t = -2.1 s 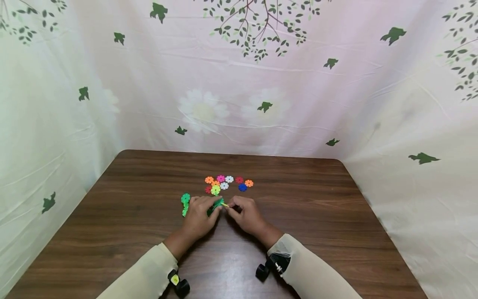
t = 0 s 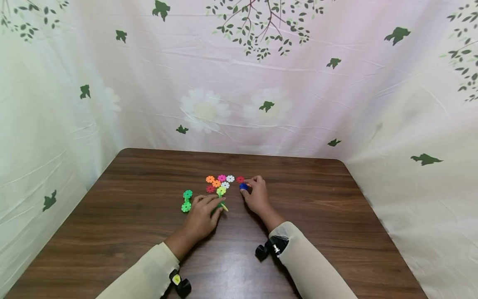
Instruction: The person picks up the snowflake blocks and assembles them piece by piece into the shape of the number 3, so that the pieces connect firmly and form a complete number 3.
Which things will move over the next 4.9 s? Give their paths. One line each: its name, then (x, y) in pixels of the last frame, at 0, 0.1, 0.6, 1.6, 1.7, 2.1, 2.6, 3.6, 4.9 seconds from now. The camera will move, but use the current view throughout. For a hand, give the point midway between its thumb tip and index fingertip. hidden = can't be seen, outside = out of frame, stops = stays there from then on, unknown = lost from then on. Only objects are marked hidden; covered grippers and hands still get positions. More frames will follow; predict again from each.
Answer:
blue snowflake block: (243, 187) (244, 187) (245, 189) (236, 210) (236, 211) (234, 211) (232, 214) (231, 216) (230, 218)
left hand: (227, 205) (227, 207) (229, 208) (228, 207) (228, 207) (228, 207) (229, 209) (227, 207) (233, 219)
right hand: (245, 187) (245, 187) (246, 190) (238, 210) (237, 211) (235, 214) (234, 219) (232, 220) (245, 187)

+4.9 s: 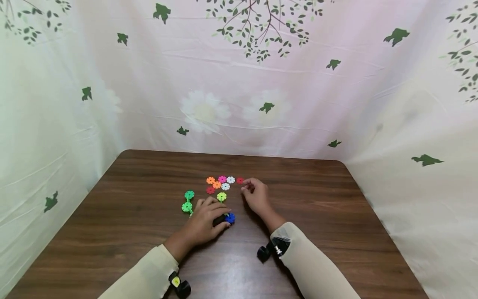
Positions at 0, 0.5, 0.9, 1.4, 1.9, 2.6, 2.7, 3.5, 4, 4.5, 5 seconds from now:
red snowflake block: (240, 180) (240, 180) (240, 180) (240, 181) (241, 184) (239, 198) (238, 202) (238, 215) stops
right hand: (245, 188) (249, 184) (247, 183) (242, 181) (245, 185) (243, 200) (243, 204) (243, 219) (242, 221) (240, 222) (239, 222)

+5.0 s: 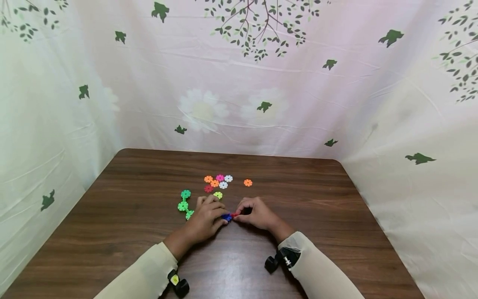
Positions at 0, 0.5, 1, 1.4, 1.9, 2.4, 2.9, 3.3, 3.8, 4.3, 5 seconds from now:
red snowflake block: (208, 189) (208, 189) (208, 189) (208, 189) (208, 189) (208, 189) (208, 189) (208, 189) (209, 189) (212, 188) (221, 189)
right hand: (237, 220) (241, 218) (237, 199) (231, 188) (220, 186) (216, 185) (209, 188) (209, 191) (210, 191) (213, 189) (221, 190)

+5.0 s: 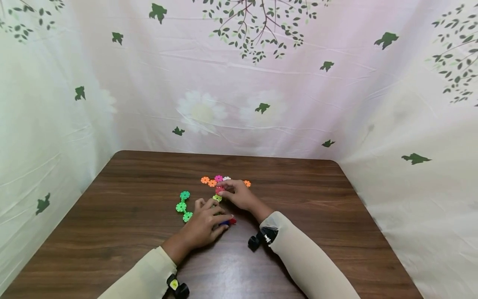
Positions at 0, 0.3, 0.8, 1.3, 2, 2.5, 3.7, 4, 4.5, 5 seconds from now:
red snowflake block: (220, 190) (229, 194) (240, 205) (241, 214) (241, 215) (241, 215) (238, 218) (237, 220) (233, 224) (233, 226)
right hand: (220, 191) (229, 196) (240, 207) (243, 216) (243, 220) (243, 220) (242, 223) (241, 224) (237, 230) (240, 224)

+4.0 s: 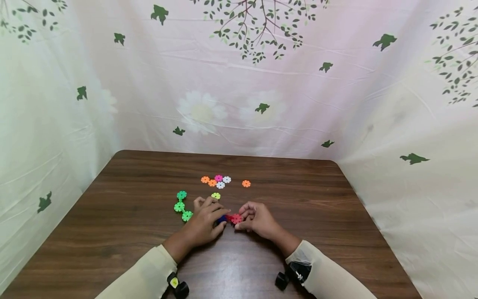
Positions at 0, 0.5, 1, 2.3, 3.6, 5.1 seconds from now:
white snowflake block: (220, 185) (220, 185) (220, 185) (220, 185) (221, 185) (236, 201)
left hand: (232, 219) (235, 226) (235, 227) (233, 224) (233, 224) (238, 227)
right hand: (240, 223) (237, 229) (240, 223) (227, 188) (223, 188) (239, 203)

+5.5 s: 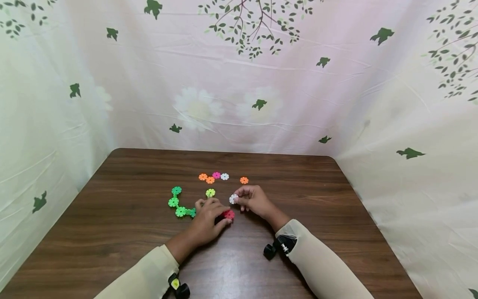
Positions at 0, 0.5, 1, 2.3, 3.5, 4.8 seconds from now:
white snowflake block: (234, 199) (235, 205) (236, 207) (234, 211) stops
right hand: (237, 201) (238, 209) (239, 210) (236, 214) (232, 187) (228, 185)

